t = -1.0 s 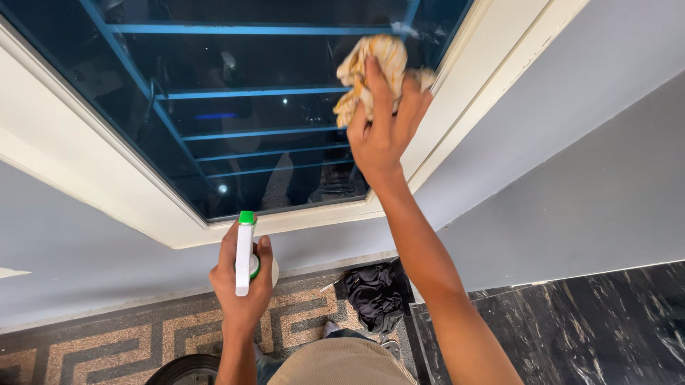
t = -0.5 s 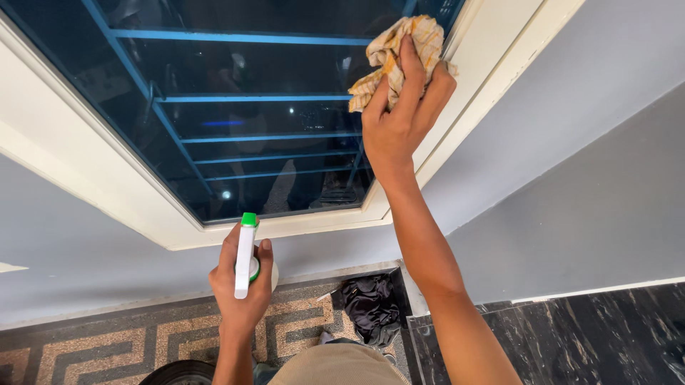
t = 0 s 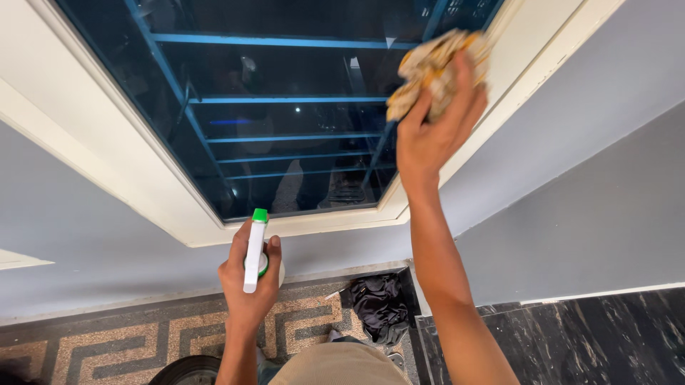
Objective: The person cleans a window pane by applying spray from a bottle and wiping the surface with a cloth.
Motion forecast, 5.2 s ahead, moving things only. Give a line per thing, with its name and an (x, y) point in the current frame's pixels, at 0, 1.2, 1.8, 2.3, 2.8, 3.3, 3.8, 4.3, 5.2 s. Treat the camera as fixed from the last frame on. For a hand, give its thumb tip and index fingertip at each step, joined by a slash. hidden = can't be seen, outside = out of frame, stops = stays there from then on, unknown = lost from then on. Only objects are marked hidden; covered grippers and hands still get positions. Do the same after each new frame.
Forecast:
yellow and white checked cloth: (437, 73) (127, 20) (360, 28) (421, 67) (366, 131) (278, 163) (395, 141) (386, 185) (378, 208)
white spray bottle with green nozzle: (258, 255) (137, 243) (191, 241) (248, 240) (265, 239) (232, 243) (257, 251) (305, 252) (316, 267)
left hand: (275, 240)/(257, 217) (162, 226)/(147, 203) (213, 227)/(198, 203) (267, 228)/(252, 205) (282, 227)/(267, 205) (253, 226)/(238, 205) (275, 238)/(261, 215) (319, 243)/(306, 222) (328, 260)/(316, 243)
right hand: (427, 93)/(449, 61) (156, 46)/(99, 0) (358, 37)/outside (415, 78)/(425, 45) (361, 137)/(365, 117) (265, 177)/(262, 163) (385, 154)/(388, 137) (382, 186)/(383, 176) (374, 213)/(378, 204)

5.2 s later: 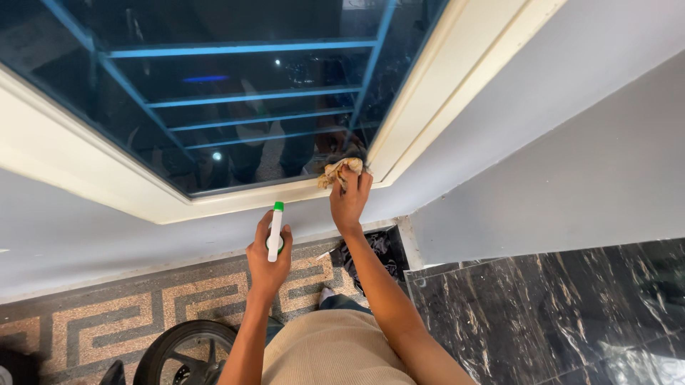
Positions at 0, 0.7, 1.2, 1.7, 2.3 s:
yellow and white checked cloth: (341, 172) (226, 191) (192, 179) (207, 133) (282, 118)
white spray bottle with green nozzle: (275, 235) (170, 251) (123, 246) (114, 239) (156, 235)
left hand: (287, 227)/(274, 210) (183, 241)/(169, 223) (138, 234)/(125, 216) (133, 226)/(120, 205) (173, 225)/(162, 204)
right hand: (338, 178)/(340, 168) (226, 198)/(216, 188) (189, 183)/(174, 174) (207, 137)/(189, 125) (280, 128)/(278, 108)

